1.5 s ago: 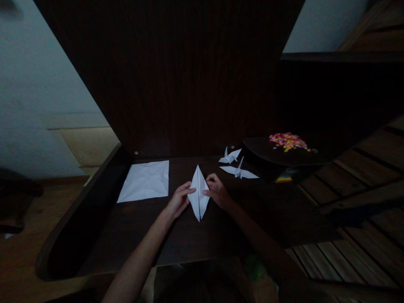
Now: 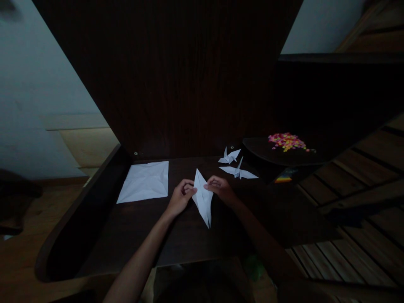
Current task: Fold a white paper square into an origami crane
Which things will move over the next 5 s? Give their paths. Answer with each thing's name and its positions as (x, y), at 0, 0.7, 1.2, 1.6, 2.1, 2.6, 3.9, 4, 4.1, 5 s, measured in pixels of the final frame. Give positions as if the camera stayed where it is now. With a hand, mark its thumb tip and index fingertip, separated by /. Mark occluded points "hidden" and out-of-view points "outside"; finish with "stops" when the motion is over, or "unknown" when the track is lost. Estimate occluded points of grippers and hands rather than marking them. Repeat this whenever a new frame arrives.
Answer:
partly folded white origami paper: (203, 196) (200, 193) (200, 187) (202, 186) (198, 189) (200, 188) (202, 187) (201, 186) (200, 186) (198, 182)
left hand: (197, 189)/(194, 186) (195, 187)/(194, 186) (198, 190)/(192, 182) (200, 190)/(195, 189) (194, 191)/(194, 189) (191, 188)/(190, 191) (194, 190)/(193, 182) (193, 189)/(191, 181) (192, 189)/(190, 180) (186, 185)/(188, 178)
right hand: (204, 187)/(208, 186) (203, 190)/(204, 183) (203, 187)/(205, 181) (203, 187)/(204, 181) (201, 189)/(200, 183) (204, 186)/(205, 184) (210, 185)/(208, 187) (210, 185)/(208, 187) (210, 186)/(208, 186) (214, 180)/(211, 180)

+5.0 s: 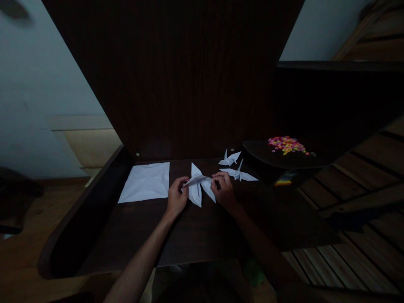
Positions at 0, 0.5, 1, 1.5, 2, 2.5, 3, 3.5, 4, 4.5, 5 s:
partly folded white origami paper: (198, 183) (196, 184) (192, 176) (190, 179) (193, 178) (195, 178) (199, 185) (195, 184) (199, 188) (204, 178) (199, 178)
left hand: (187, 186)/(188, 179) (183, 184)/(185, 176) (184, 178)/(181, 173) (194, 186)/(186, 178) (195, 186)/(188, 178) (194, 185)/(188, 179) (186, 183)/(178, 168) (186, 191)/(194, 183) (195, 193)/(196, 188) (204, 207)/(203, 184) (193, 183)/(194, 187)
right hand: (214, 181)/(211, 181) (214, 180)/(211, 182) (205, 185)/(204, 187) (206, 183)/(205, 186) (214, 178)/(212, 182) (217, 176)/(215, 179) (213, 184)/(209, 181) (198, 196)/(200, 182) (203, 191)/(203, 186) (209, 188)/(206, 189) (206, 191)/(202, 191)

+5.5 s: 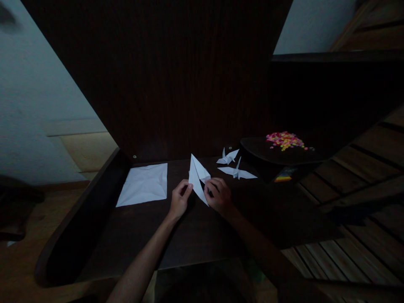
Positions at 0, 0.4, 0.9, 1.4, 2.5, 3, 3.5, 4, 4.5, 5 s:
partly folded white origami paper: (198, 177) (199, 176) (197, 175) (197, 176) (192, 178) (193, 179) (194, 179) (193, 176) (188, 181) (191, 180)
left hand: (193, 185)/(194, 189) (193, 185)/(194, 188) (193, 187)/(195, 188) (193, 188)/(193, 190) (197, 193)/(199, 196) (199, 194)/(200, 196) (202, 196)/(204, 197) (195, 190)/(194, 181) (194, 192)/(179, 178) (192, 193)/(185, 179)
right hand: (207, 187)/(202, 184) (208, 186)/(204, 186) (208, 185)/(206, 187) (205, 189)/(202, 191) (204, 186)/(200, 179) (208, 186)/(203, 178) (208, 183)/(206, 173) (208, 185)/(204, 179) (200, 195)/(195, 189) (206, 194)/(197, 185)

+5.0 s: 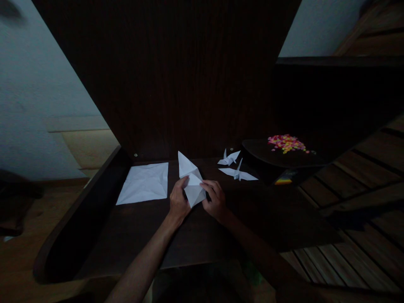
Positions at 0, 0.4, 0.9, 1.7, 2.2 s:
partly folded white origami paper: (192, 180) (198, 180) (204, 178) (211, 196) (198, 208)
left hand: (193, 193)/(187, 178) (188, 189)/(188, 177) (191, 192)/(190, 177) (186, 193)/(191, 191) (192, 194)/(194, 192)
right hand: (207, 194)/(199, 185) (211, 187)/(202, 180) (217, 174)/(209, 172) (218, 175)/(212, 174) (207, 191)/(201, 182)

